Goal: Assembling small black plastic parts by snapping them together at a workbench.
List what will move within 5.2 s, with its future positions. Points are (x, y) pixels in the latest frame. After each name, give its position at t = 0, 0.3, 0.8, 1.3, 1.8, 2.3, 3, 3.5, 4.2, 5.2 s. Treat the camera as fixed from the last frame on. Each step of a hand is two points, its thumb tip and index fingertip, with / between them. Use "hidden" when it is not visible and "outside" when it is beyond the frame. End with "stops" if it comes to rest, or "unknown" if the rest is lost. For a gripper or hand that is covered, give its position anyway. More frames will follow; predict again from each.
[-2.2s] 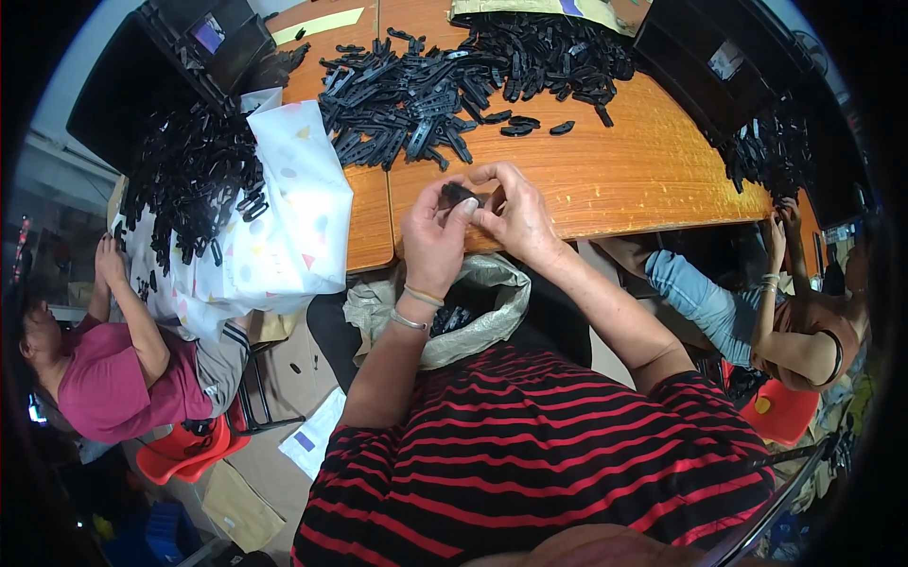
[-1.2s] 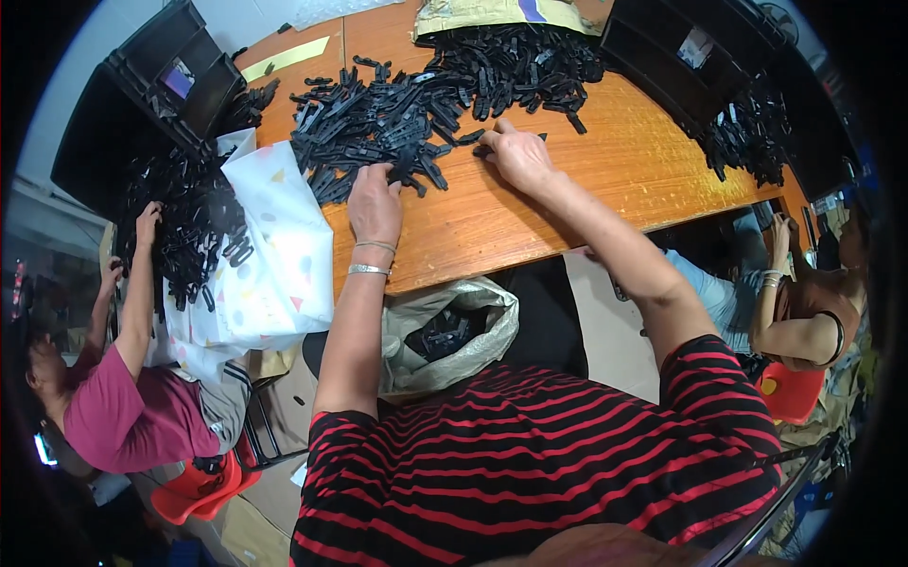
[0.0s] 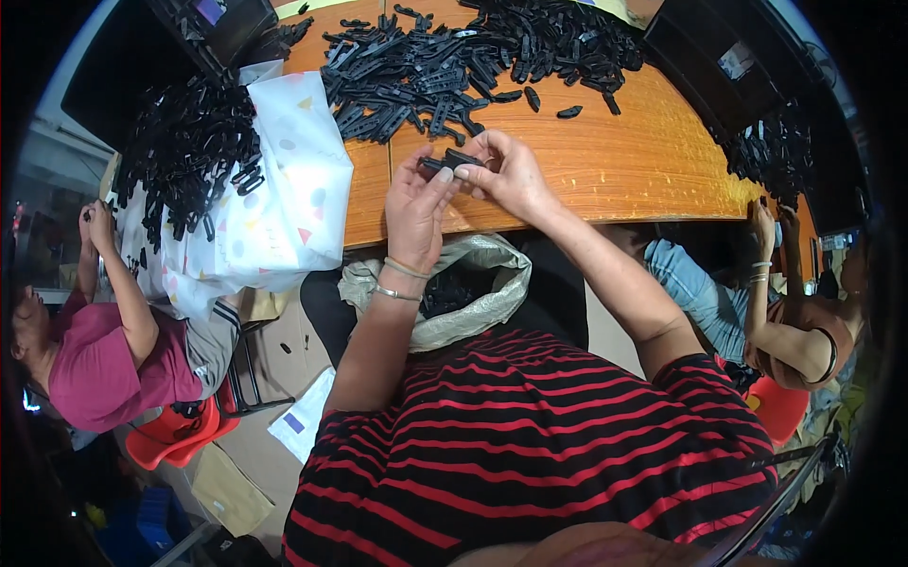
long black plastic strip: (436, 164) (433, 167) (439, 174) (444, 179) (442, 197) hidden hidden hidden hidden hidden
short black plastic clip piece: (464, 159) (465, 169) (458, 174) (456, 179) (453, 199) hidden hidden hidden hidden hidden
long black plastic strip: hidden hidden hidden hidden hidden hidden (429, 117) (456, 162) (454, 165) (448, 173)
short black plastic clip piece: (569, 112) (569, 112) (569, 112) (569, 112) (569, 112) (569, 112) (562, 150) (483, 130) (478, 151) (461, 175)
left hand: (446, 171)/(436, 154) (448, 180)/(445, 168) (455, 187)/(444, 161) (468, 193)/(450, 162) (456, 203)/(450, 189) (427, 199)/(418, 185) (431, 128)/(422, 108) (457, 166)/(451, 158) (459, 172)/(448, 150) (463, 184)/(451, 154)
right hand: (459, 169)/(465, 157) (465, 177)/(471, 161) (466, 184)/(470, 169) (469, 191)/(475, 175) (454, 214)/(464, 191) (543, 145)/(548, 136) (564, 160)/(567, 144) (482, 141)/(499, 133) (477, 161)/(480, 141) (456, 191)/(468, 168)

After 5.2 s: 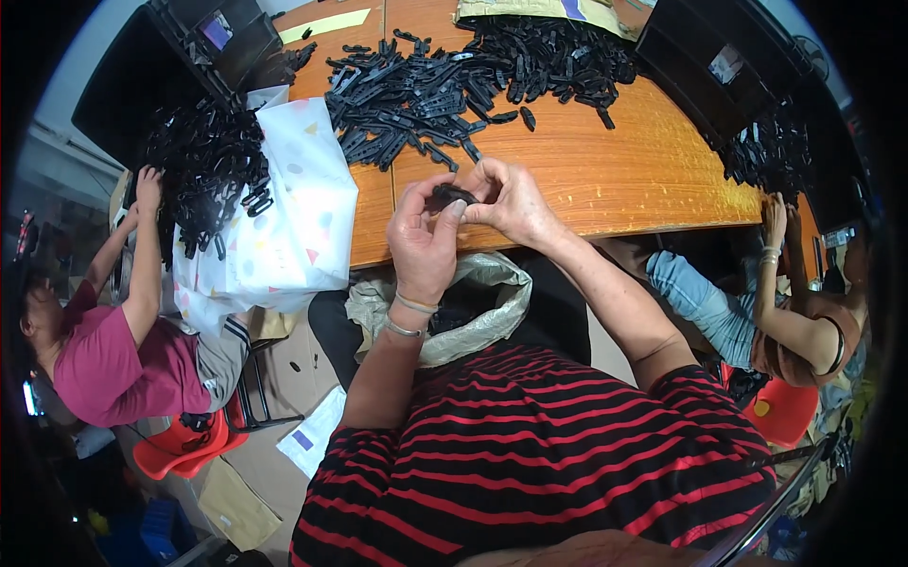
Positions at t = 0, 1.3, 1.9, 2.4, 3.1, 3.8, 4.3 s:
short black plastic clip piece: (528, 119) (537, 137) (516, 146) (483, 174) (462, 180) (462, 171) (475, 164)
left hand: (461, 204)/(449, 175) (437, 157)/(447, 149) (446, 174)/(445, 161) (462, 182)/(456, 160) (466, 190)/(453, 161) (465, 183)/(445, 151) (454, 184)/(448, 160)
right hand: (456, 211)/(467, 189) (535, 145)/(534, 137) (529, 148)/(522, 137) (494, 179)/(486, 160) (473, 190)/(461, 166) (468, 189)/(465, 160) (474, 178)/(471, 147)

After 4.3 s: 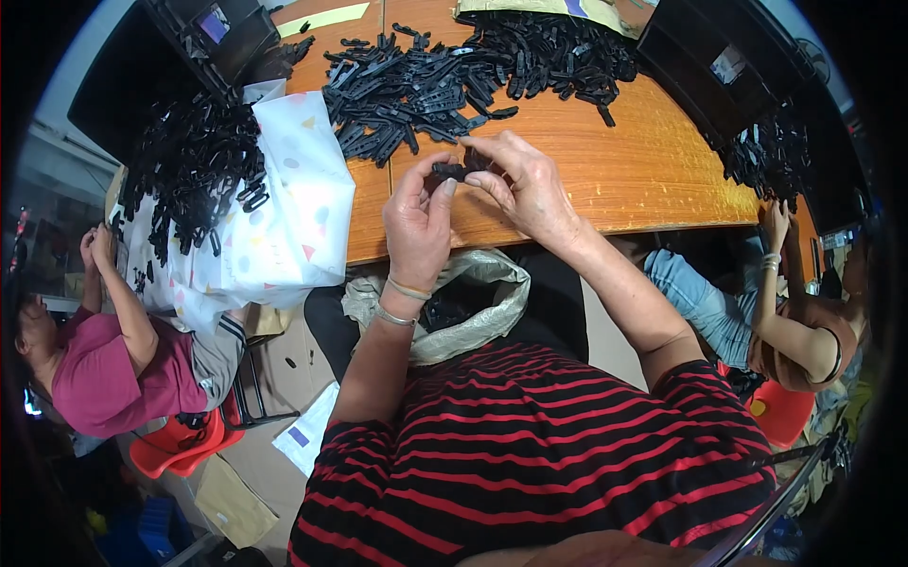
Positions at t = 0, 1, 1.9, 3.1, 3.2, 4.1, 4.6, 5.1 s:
long black plastic strip: (447, 172) (442, 180) (440, 211) hidden hidden hidden hidden hidden
short black plastic clip piece: (475, 160) (456, 178) (451, 208) hidden hidden hidden hidden hidden
long black plastic strip: (476, 143) (476, 143) (476, 143) (476, 160) (467, 163) (469, 148) (460, 154) (460, 169)
short black plastic clip piece: (504, 112) (504, 112) (504, 112) (517, 113) (524, 110) (489, 149) (475, 157) (468, 173)
left hand: (453, 180)/(448, 156) (462, 191)/(443, 159) (458, 209)/(451, 192) (470, 180)/(465, 163) (473, 177)/(463, 157) (479, 160)/(474, 139) (474, 167)/(465, 142) (470, 175)/(468, 158)
right hand: (473, 174)/(471, 143) (470, 190)/(469, 161) (451, 221)/(459, 194) (504, 133)/(518, 121) (510, 130)/(525, 117) (492, 163)/(496, 147) (481, 171)/(487, 158) (471, 190)/(476, 168)

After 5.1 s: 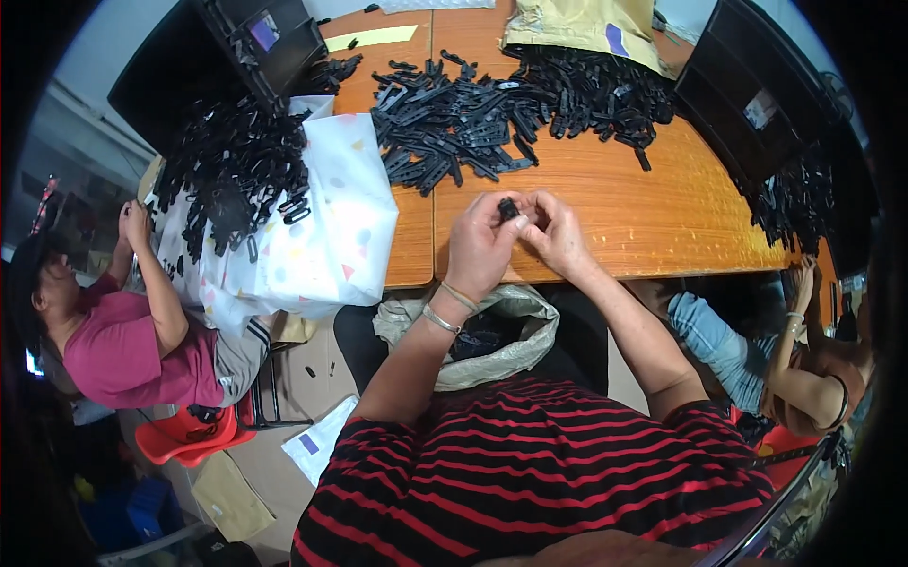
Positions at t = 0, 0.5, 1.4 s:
long black plastic strip: (506, 208) (464, 318) hidden
short black plastic clip piece: (511, 211) (474, 314) hidden
pile of long black plastic strips: (448, 123) (448, 123) (467, 122)
left hand: (512, 212)/(511, 196) (406, 153)/(373, 143) (491, 185)/(470, 151)
right hand: (511, 226)/(517, 205) (474, 331)/(478, 308) (502, 330)/(500, 311)

